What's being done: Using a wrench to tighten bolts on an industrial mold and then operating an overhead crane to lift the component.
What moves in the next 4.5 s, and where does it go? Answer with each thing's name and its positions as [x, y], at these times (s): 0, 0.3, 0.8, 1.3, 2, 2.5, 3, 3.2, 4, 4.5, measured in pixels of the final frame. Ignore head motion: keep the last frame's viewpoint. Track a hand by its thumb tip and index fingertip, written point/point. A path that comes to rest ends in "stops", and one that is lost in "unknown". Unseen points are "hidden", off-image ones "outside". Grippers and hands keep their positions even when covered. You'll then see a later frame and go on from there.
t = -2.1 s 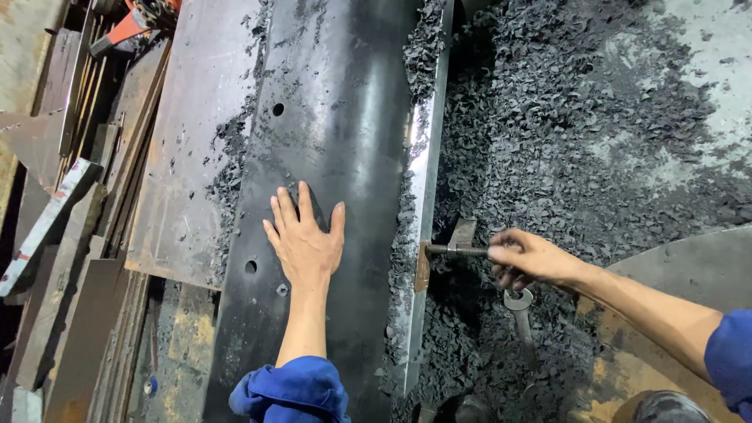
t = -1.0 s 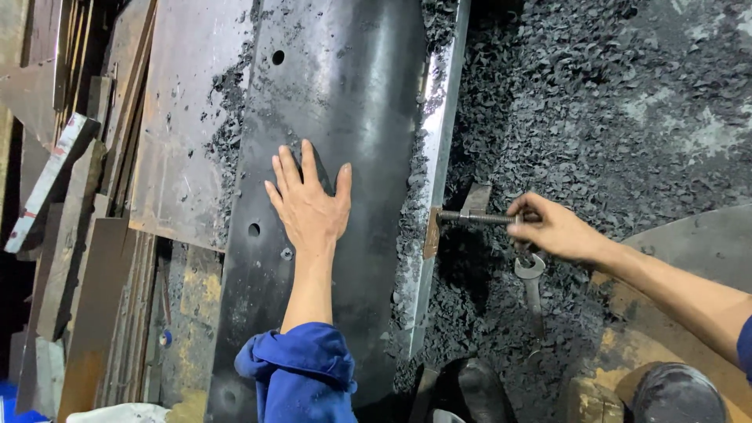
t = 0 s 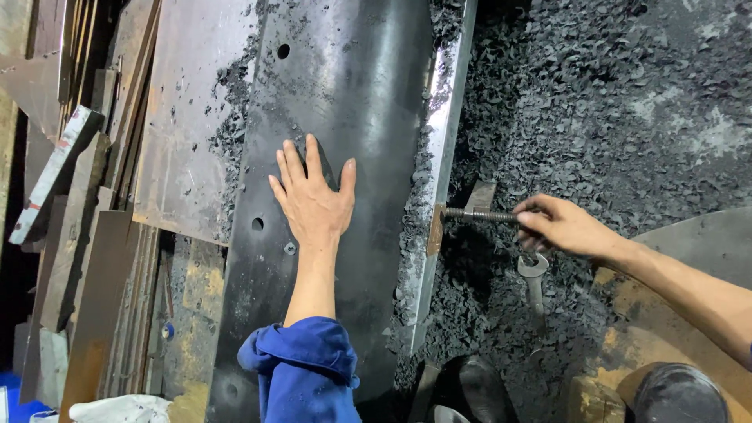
left hand: [350, 163]/[306, 135] [350, 164]/[306, 136] [349, 164]/[304, 136] [349, 164]/[305, 136] [349, 165]/[304, 137] [350, 165]/[306, 137] [350, 166]/[304, 137] [349, 166]/[304, 138] [346, 162]/[301, 134] [347, 192]/[316, 167]
right hand: [520, 219]/[517, 217] [519, 226]/[518, 216] [515, 224]/[518, 216] [519, 222]/[521, 218] [522, 224]/[520, 215] [524, 223]/[525, 215] [522, 223]/[526, 215] [519, 228]/[523, 219] [397, 310]/[394, 261] [486, 326]/[460, 299]

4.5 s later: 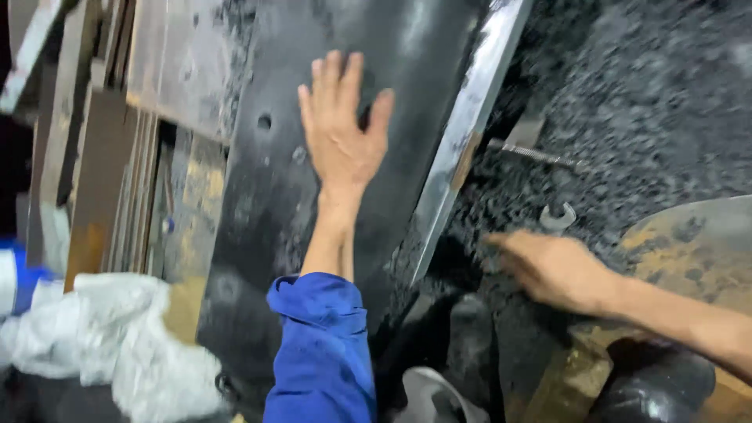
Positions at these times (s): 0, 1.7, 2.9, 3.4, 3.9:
steel lifting clamp bar: hidden [412, 317] [245, 327] [200, 298] [189, 291]
left hand: [386, 96]/[354, 57] [376, 350]/[373, 343] [219, 386]/[239, 385] [178, 323]/[193, 315] [203, 302]/[201, 306]

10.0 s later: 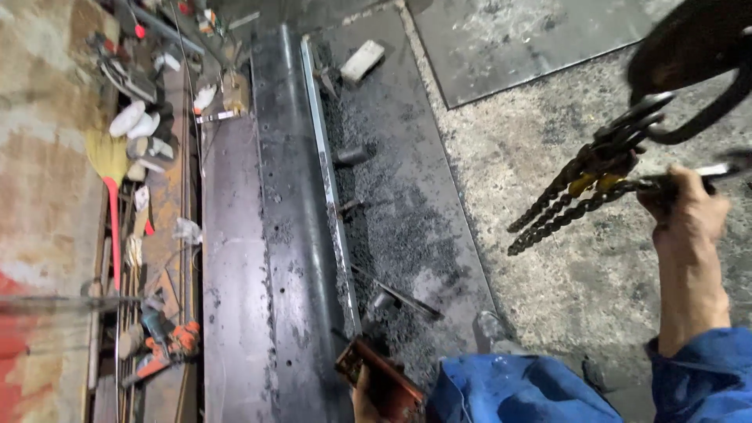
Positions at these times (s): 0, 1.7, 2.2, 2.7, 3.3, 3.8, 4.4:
red crane remote control: [382, 380] outside outside outside outside outside outside
steel lifting hook on chain: [699, 176] [601, 389] [587, 417] outside outside outside outside
left hand: [366, 389]/[383, 380] outside outside outside outside outside outside
right hand: [669, 167]/[672, 171] [599, 400]/[613, 391] unknown

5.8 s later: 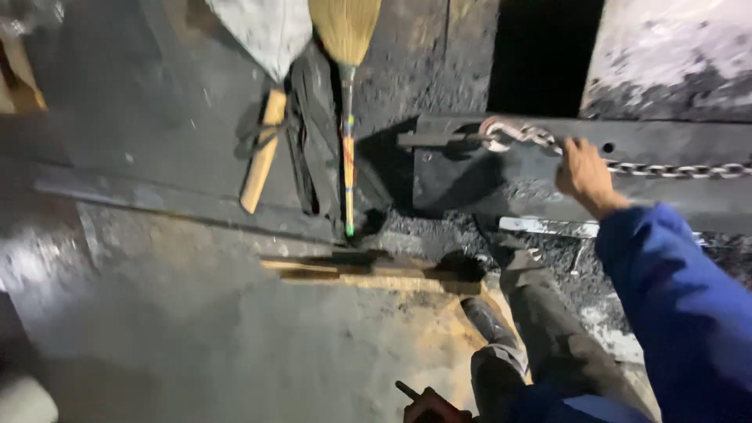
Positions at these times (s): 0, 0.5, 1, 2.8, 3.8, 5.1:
right hand: [564, 167]/[562, 139] outside/[709, 419] outside unknown

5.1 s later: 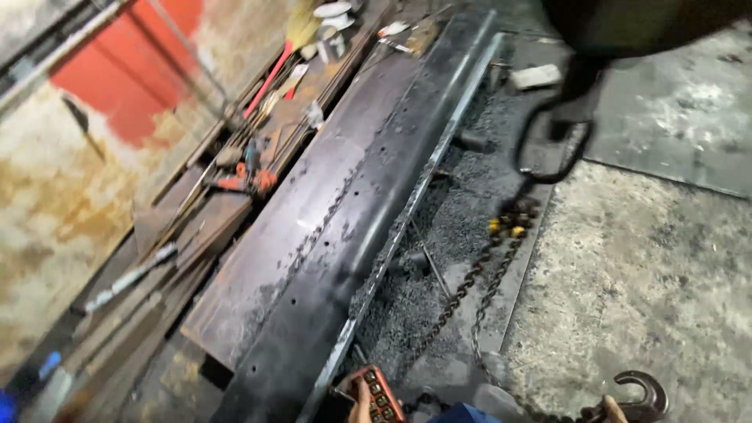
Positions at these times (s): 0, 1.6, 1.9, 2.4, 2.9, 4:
red crane remote control: hidden [692, 124] [654, 81] [580, 43] outside outside
steel lifting hook on chain: [640, 396] outside [743, 93] outside outside outside
right hand: [609, 377]/[609, 381] outside/[751, 208] [731, 99]/[722, 111] [657, 2]/[648, 10] outside outside

